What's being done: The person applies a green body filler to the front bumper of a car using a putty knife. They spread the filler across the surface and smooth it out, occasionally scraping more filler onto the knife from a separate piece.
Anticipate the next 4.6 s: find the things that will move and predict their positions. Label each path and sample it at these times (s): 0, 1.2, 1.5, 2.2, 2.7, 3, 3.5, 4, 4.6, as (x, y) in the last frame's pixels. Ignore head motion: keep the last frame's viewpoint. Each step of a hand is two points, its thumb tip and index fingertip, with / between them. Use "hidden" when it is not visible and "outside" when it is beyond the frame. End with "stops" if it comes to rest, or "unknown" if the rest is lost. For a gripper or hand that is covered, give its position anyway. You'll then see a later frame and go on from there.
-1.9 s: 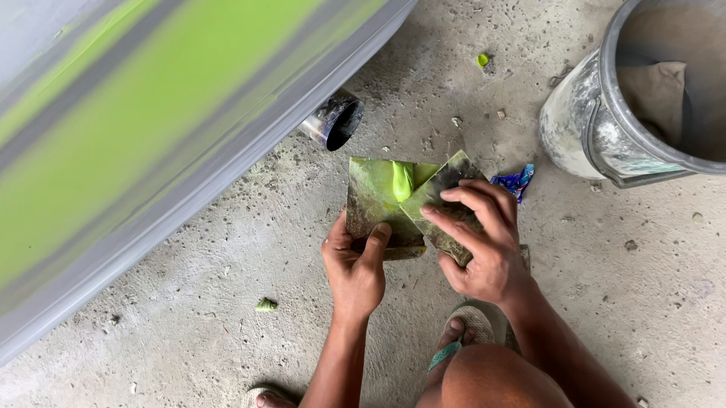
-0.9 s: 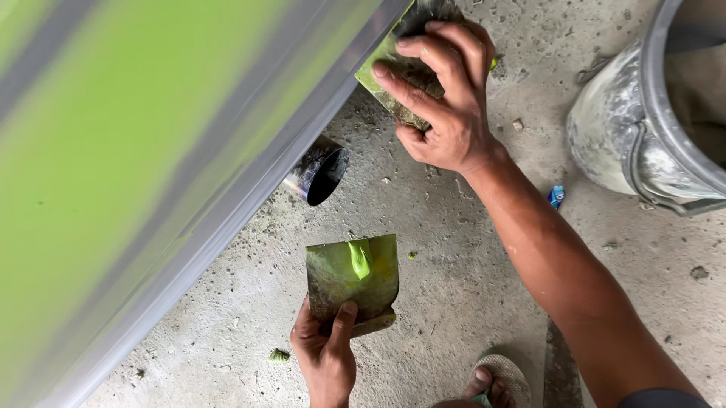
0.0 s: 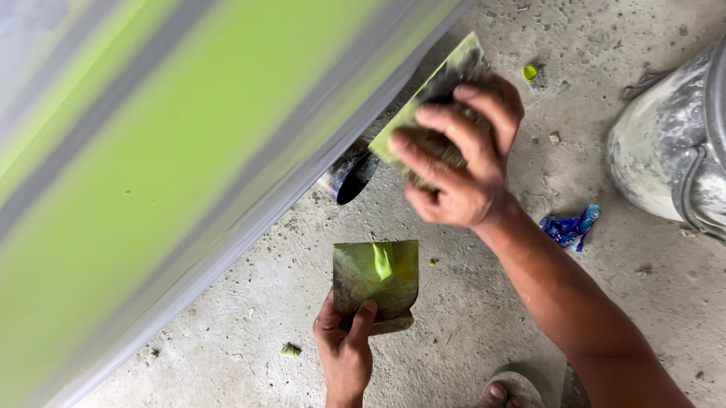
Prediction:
metal scraper plate with a blob of green filler: (375, 283) (382, 343) (426, 372) (357, 388) (370, 384) (432, 368) (361, 339) (392, 335) (386, 349)
flat putty knife with a green-smeared edge: (434, 110) (442, 273) (341, 316) (288, 324) (293, 315) (401, 253) (464, 265) (461, 288) (460, 390)
left hand: (371, 309)/(372, 299) (364, 371)/(360, 360) outside/(399, 360) outside/(333, 380) outside/(345, 353) (416, 403)/(419, 339) (373, 394)/(337, 334) (409, 392)/(379, 326) (404, 391)/(401, 364)
right hand: (406, 173)/(401, 142) (466, 308)/(426, 299) (423, 297)/(384, 251) (354, 179)/(340, 165) (456, 249)/(461, 220) (472, 286)/(419, 273) (477, 266)/(484, 256) (460, 284)/(458, 274) outside

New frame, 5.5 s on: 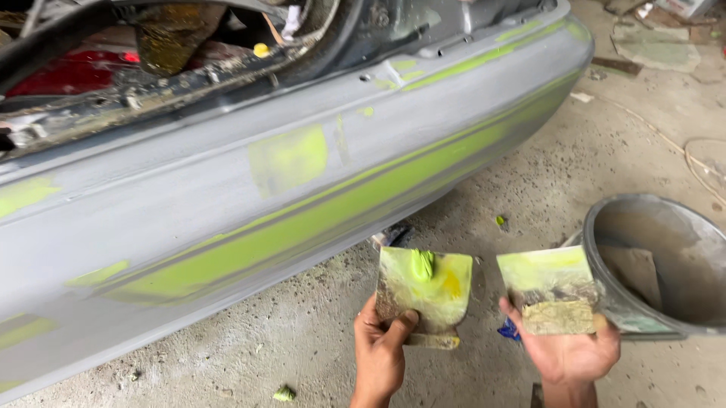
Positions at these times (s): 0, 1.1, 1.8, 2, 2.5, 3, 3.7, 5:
metal scraper plate with a blob of green filler: (423, 295) (403, 281) (403, 293) (386, 295) (237, 341) (338, 370) (329, 375) (314, 369)
flat putty knife with a green-smeared edge: (550, 289) (497, 175) (458, 135) (460, 159) (322, 147) (342, 140) (329, 181) (304, 145)
left hand: (415, 319)/(413, 308) (393, 311)/(397, 299) (392, 324)/(394, 319) (370, 328)/(372, 321) (218, 393)/(218, 357) (309, 405)/(323, 393) (306, 406)/(313, 378) (291, 398)/(305, 377)
right hand: (606, 324)/(571, 273) (495, 210)/(478, 165) (468, 177)/(433, 132) (470, 196)/(439, 156) (325, 201)/(292, 146) (353, 186)/(319, 133) (334, 236)/(298, 181) (318, 188)/(283, 143)

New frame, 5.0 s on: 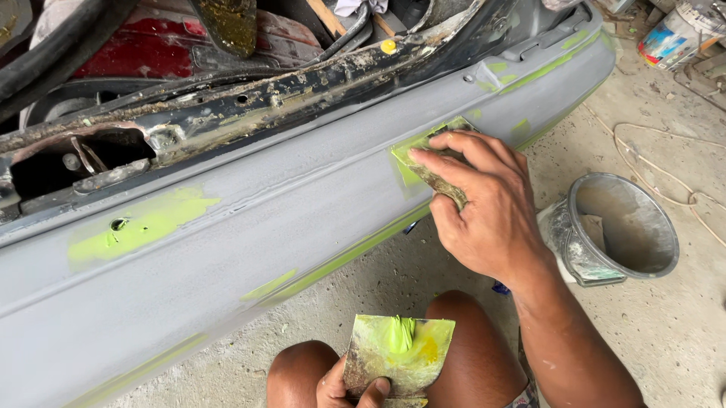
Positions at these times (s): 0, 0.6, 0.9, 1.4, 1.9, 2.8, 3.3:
metal scraper plate with a blob of green filler: (397, 357) (406, 339) (426, 336) (407, 317) (358, 337) (408, 337) (404, 314)
flat putty knife with a green-smeared edge: (437, 161) (488, 284) (502, 292) (503, 291) (446, 156) (499, 312) (536, 262)
left hand: (385, 387)/(388, 366) (393, 372)/(389, 363) (413, 363)/(408, 350) (397, 354)/(391, 332) (352, 378)/(327, 348) (405, 368)/(405, 354) (405, 353)/(388, 347)
right hand: (450, 202)/(413, 158) (531, 333)/(490, 306) (536, 338)/(499, 315) (487, 341)/(495, 336) (447, 205)/(423, 150) (558, 349)/(491, 332) (575, 272)/(541, 250)

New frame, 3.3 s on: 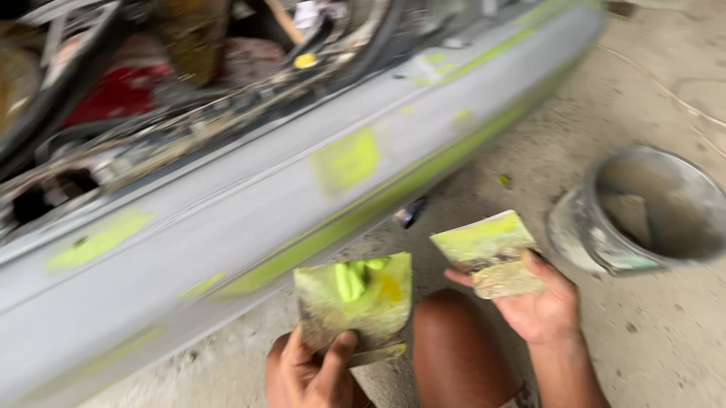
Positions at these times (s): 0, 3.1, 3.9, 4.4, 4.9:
metal scraper plate with a blob of green filler: (354, 306) (374, 358) outside outside outside
flat putty knife with a green-smeared edge: (490, 254) (522, 209) (397, 333) outside outside
left hand: (348, 342)/(340, 336) (374, 399)/(369, 388) outside outside outside
right hand: (530, 263)/(497, 241) (524, 241)/(496, 251) unknown

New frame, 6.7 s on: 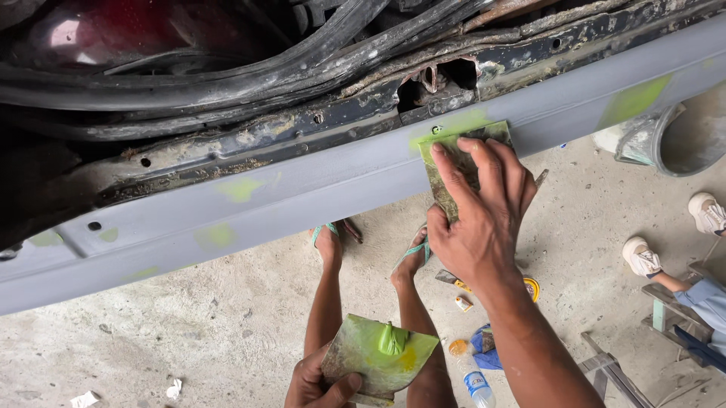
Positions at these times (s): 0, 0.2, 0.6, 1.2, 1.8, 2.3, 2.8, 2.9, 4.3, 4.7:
metal scraper plate with a blob of green filler: (378, 358) (375, 358) (375, 357) (380, 355) (374, 356) (373, 359) (382, 314) (402, 321) (263, 381) (255, 352)
flat putty knife with a green-smeared edge: (466, 165) (462, 164) (483, 158) (465, 157) (470, 159) (462, 158) (468, 242) (467, 286) (422, 276) (371, 201)
left hand: (360, 384)/(366, 362) (358, 383)/(364, 366) (358, 380)/(362, 368) (362, 381)/(364, 367) (357, 381)/(359, 373) (354, 384)/(358, 369) (370, 346)/(356, 314) (384, 346)/(375, 315) outside/(260, 400) (250, 385)/(247, 376)
right hand: (446, 218)/(434, 156) (439, 217)/(431, 156) (465, 212)/(450, 155) (449, 212)/(431, 160) (454, 211)/(434, 159) (448, 213)/(427, 161) (481, 279)/(449, 250) (501, 331)/(459, 304) (416, 318)/(390, 276) (357, 247)/(336, 195)

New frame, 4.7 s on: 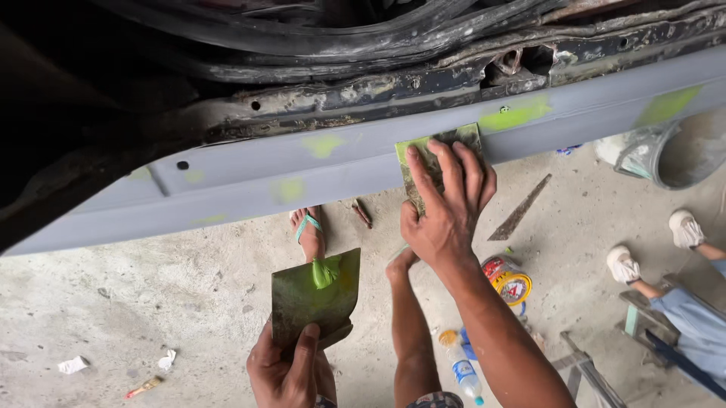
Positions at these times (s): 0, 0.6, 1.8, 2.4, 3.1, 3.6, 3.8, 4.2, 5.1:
metal scraper plate with a blob of green filler: (315, 300) (320, 291) (302, 303) (269, 317) (249, 319) (236, 323) (238, 322) (214, 329) (194, 329)
flat putty knife with a green-smeared edge: (440, 167) (480, 157) (482, 165) (370, 178) (365, 174) (383, 176) (389, 165) (331, 195) (322, 186)
left hand: (313, 329)/(308, 322) (319, 322)/(309, 311) (297, 336)/(289, 321) (262, 352)/(265, 341) (243, 355)/(244, 344) (231, 358)/(234, 352) (233, 360)/(235, 352) (210, 365)/(209, 352) (189, 367)/(190, 351)
right hand: (417, 210)/(410, 158) (452, 196)/(450, 150) (437, 194)/(459, 138) (347, 223)/(332, 174) (344, 221)/(327, 170) (353, 214)/(350, 158) (353, 199)/(359, 137) (310, 235)/(298, 178) (299, 226)/(282, 171)

